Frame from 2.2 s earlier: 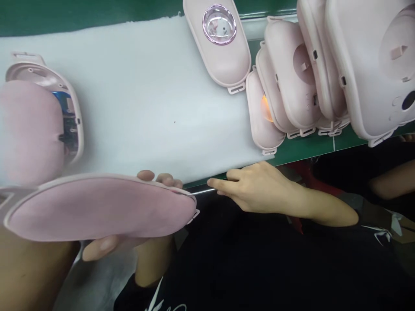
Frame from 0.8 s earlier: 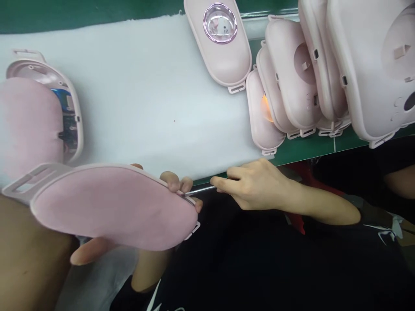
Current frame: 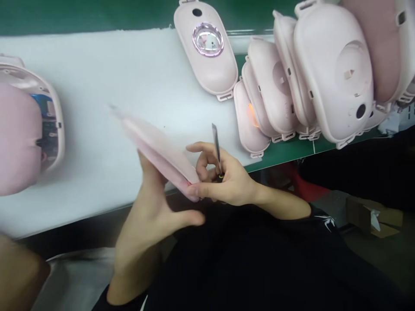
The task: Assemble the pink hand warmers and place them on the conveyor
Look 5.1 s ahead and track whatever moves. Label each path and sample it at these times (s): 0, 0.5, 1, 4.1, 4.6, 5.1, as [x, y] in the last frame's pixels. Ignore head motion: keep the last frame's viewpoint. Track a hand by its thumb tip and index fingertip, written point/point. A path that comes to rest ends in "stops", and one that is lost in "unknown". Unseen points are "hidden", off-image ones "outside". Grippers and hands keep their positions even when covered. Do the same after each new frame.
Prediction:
pink hand warmer: [159, 157] [196, 153] [204, 151] hidden [210, 150] [204, 155]
metal scissors: [218, 151] [222, 146] [222, 142] hidden hidden hidden
left hand: [195, 204]/[154, 133] [202, 186]/[180, 145] [207, 182]/[194, 154] unknown
right hand: [182, 200]/[181, 157] [200, 174]/[198, 135] [211, 169]/[203, 128] unknown

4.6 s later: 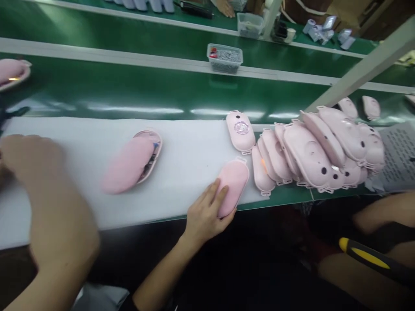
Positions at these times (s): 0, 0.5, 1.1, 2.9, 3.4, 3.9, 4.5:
pink hand warmer: [231, 186] [229, 188] [228, 190] [216, 195] [221, 180] [226, 165] [226, 165]
pink hand warmer: [133, 162] [133, 162] [133, 162] hidden hidden [214, 192] [196, 199]

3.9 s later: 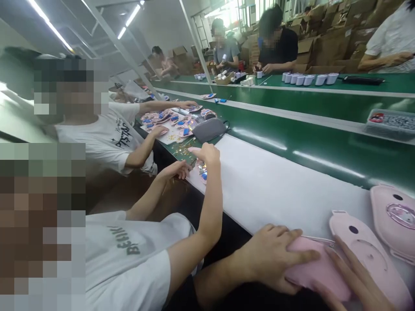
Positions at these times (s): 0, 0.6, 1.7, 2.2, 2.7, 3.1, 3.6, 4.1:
pink hand warmer: [316, 266] [298, 255] [297, 259] [299, 258] [301, 261] [300, 266] [305, 271] [349, 303]
left hand: [302, 290]/[317, 254] [283, 276]/[295, 237] [285, 239]/[295, 245] unknown
right hand: [318, 279]/[321, 247] [309, 296]/[317, 258] [315, 267]/[319, 246] [327, 266]/[334, 236] [320, 274]/[343, 244] [311, 271]/[301, 247] [325, 282]/[332, 250] outside/[362, 253]

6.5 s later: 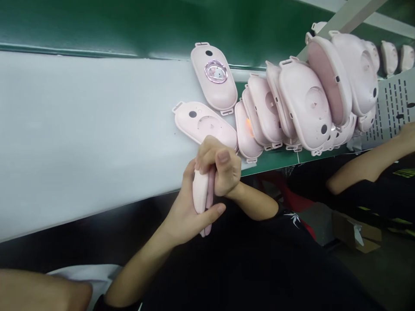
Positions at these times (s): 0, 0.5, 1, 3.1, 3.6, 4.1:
pink hand warmer: [204, 194] [200, 196] [192, 191] [211, 268] [143, 215] [184, 181]
left hand: [225, 205]/[206, 159] [214, 206]/[200, 155] [213, 205]/[189, 158] unknown
right hand: [216, 155]/[198, 177] [200, 186]/[185, 162] [191, 191]/[164, 172] [179, 179]/[193, 209] [191, 211]/[182, 187] [193, 188]/[194, 178]

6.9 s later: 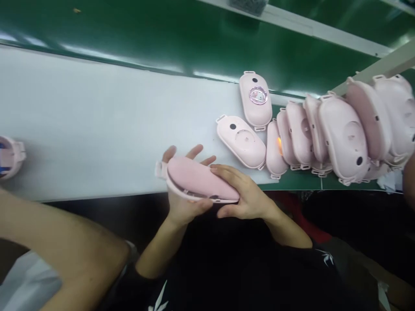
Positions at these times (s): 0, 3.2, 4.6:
pink hand warmer: [200, 181] [211, 184] [211, 178]
left hand: [205, 206]/[175, 146] [216, 199]/[214, 185] [196, 185]/[201, 176]
right hand: [210, 220]/[205, 170] [227, 192]/[226, 185] [206, 183]/[208, 178]

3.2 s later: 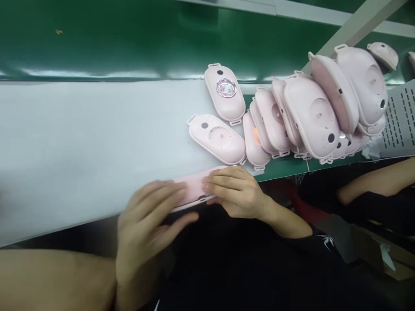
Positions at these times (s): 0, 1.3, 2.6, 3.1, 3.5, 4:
pink hand warmer: [193, 189] [185, 182] outside hidden hidden hidden
pink hand warmer: outside outside hidden [188, 208] [171, 240] [178, 201]
left hand: [198, 204]/[190, 190] [176, 193]/[175, 185] unknown
right hand: [206, 195]/[202, 189] [182, 190]/[185, 185] outside unknown

